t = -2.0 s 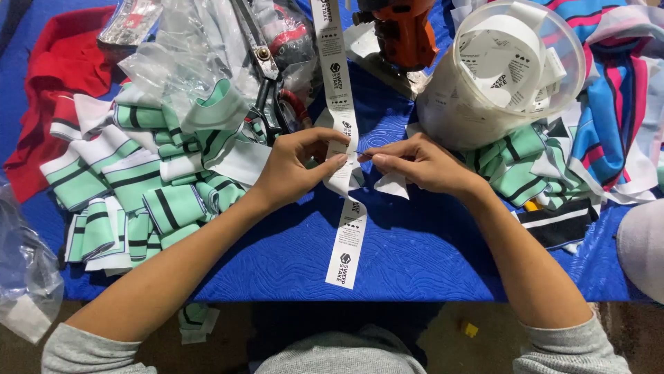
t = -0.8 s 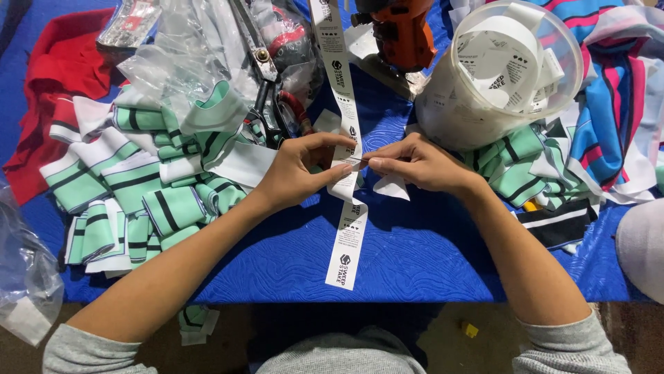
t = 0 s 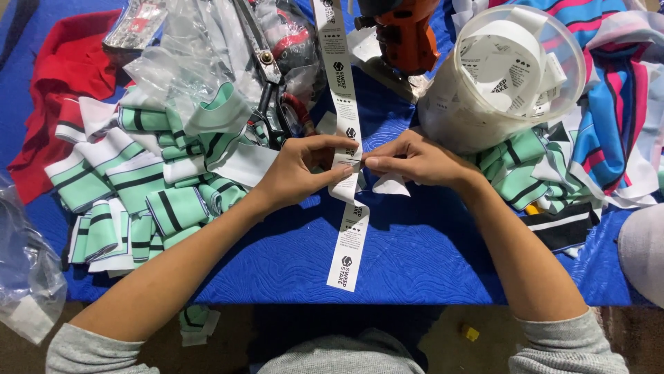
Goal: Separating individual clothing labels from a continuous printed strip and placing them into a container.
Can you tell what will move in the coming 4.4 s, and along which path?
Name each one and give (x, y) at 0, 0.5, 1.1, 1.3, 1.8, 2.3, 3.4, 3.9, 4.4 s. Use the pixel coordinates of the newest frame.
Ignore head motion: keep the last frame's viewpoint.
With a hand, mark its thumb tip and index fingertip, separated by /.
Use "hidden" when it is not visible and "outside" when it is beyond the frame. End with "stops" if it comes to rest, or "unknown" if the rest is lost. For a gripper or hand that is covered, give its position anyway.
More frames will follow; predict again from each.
left hand: (348, 174)/(355, 145) (352, 175)/(360, 144) (350, 166)/(355, 142) (352, 166)/(356, 146) (347, 157)/(339, 132) (349, 159)/(354, 136) (354, 176)/(364, 142) stops
right hand: (369, 165)/(355, 169) (371, 164)/(356, 168) (375, 168)/(358, 167) (377, 166)/(360, 165) (381, 158)/(362, 158) (381, 153)/(361, 157) (376, 167)/(360, 163) (377, 166)/(361, 163) (373, 168)/(363, 177)

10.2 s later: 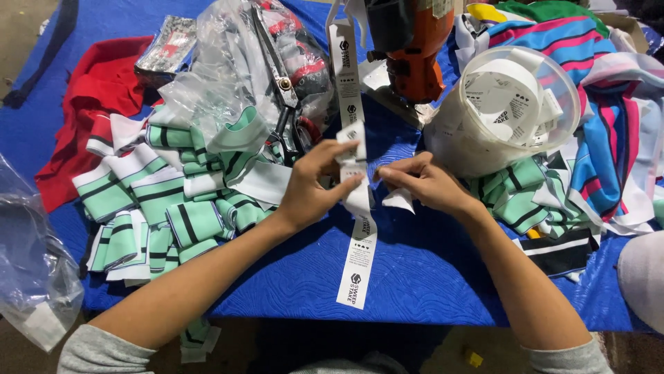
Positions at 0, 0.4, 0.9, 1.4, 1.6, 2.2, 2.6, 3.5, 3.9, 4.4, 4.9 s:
long white printed label strip: (353, 145) (347, 144) (352, 137) (360, 141) (353, 123) (344, 124) (350, 123) stops
single white printed label: hidden hidden hidden (386, 157) (377, 165) (376, 168) (371, 164) (382, 176) (373, 182) (361, 183) (361, 170)
small blade with white cloth-wrapped handle: (394, 183) (393, 172) (418, 163) stops
left hand: (362, 178)/(360, 140) (357, 171)/(352, 135) (361, 174)/(358, 139) (367, 195)/(374, 183) (368, 191)/(373, 182) (364, 182)/(365, 162) (361, 175)/(358, 178) (363, 189)/(362, 186) (351, 172)/(366, 185) (344, 170)/(361, 179) (362, 182)/(359, 175)
right hand: (378, 172)/(380, 192) (376, 171)/(375, 157) (366, 188)/(368, 183) (386, 161)/(381, 150) (380, 166)/(372, 158) (377, 174)/(374, 170) (367, 175)/(368, 172) (377, 174)/(374, 161) (382, 173)/(371, 163) (367, 180)/(363, 170) (368, 181)/(371, 157)

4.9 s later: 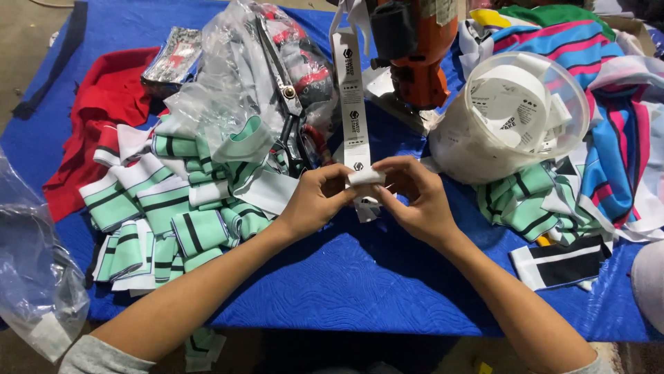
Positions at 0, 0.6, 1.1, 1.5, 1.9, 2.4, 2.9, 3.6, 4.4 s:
single white printed label: (365, 178) (486, 117) hidden hidden hidden (489, 116) stops
small blade with white cloth-wrapped handle: (425, 165) (425, 165) (425, 165) (425, 165) (425, 165) (425, 165) (425, 165) (401, 175) (407, 192)
left hand: (366, 190)/(364, 183) (369, 197)/(359, 149) (378, 241)/(364, 148) (377, 238)/(379, 162) (378, 259)/(397, 186) (371, 221)/(364, 144) (355, 179)/(350, 137) (350, 174)/(352, 153) (358, 185)/(361, 153)
right hand: (373, 189)/(375, 165) (467, 123)/(481, 116) (472, 118)/(476, 140) (468, 124)/(486, 148) (476, 123)/(502, 99) (383, 173)/(378, 194) (359, 204)/(356, 206) (389, 179)/(385, 155) (391, 186)/(375, 179)

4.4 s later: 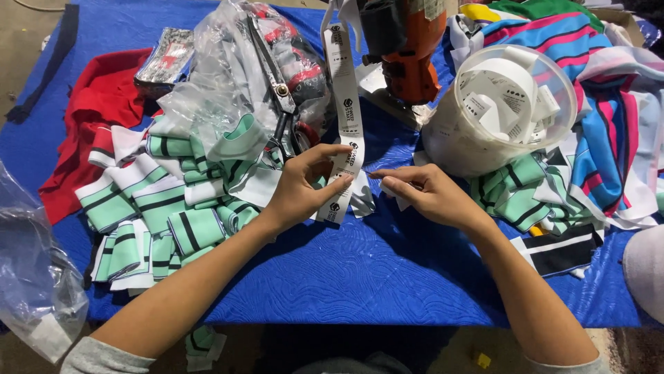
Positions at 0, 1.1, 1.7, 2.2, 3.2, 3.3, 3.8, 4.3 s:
small blade with white cloth-wrapped handle: (396, 183) (387, 186) (387, 186) (387, 187) (387, 186) (386, 186) (382, 189) (382, 189)
left hand: (352, 179)/(354, 148) (356, 188)/(363, 156) stops
right hand: (384, 180)/(369, 173) (373, 184)/(357, 182) (373, 185)/(358, 186) (371, 186)/(358, 186) (373, 184)/(358, 181) (371, 185)/(358, 192) (367, 183)/(372, 209) (368, 183)/(358, 200)

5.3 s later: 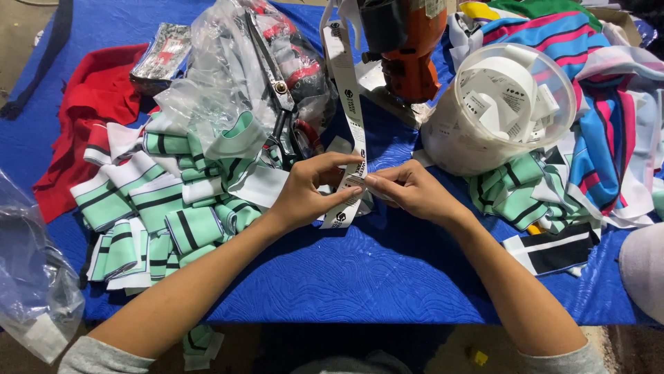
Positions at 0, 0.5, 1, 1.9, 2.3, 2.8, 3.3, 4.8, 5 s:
right hand: (367, 182)/(353, 192) (365, 182)/(354, 194) (366, 183)/(354, 196) (363, 180)/(382, 207) (361, 178)/(389, 207) (363, 177)/(392, 205) (360, 178)/(387, 202) (360, 178)/(371, 205) (360, 179)/(373, 204)

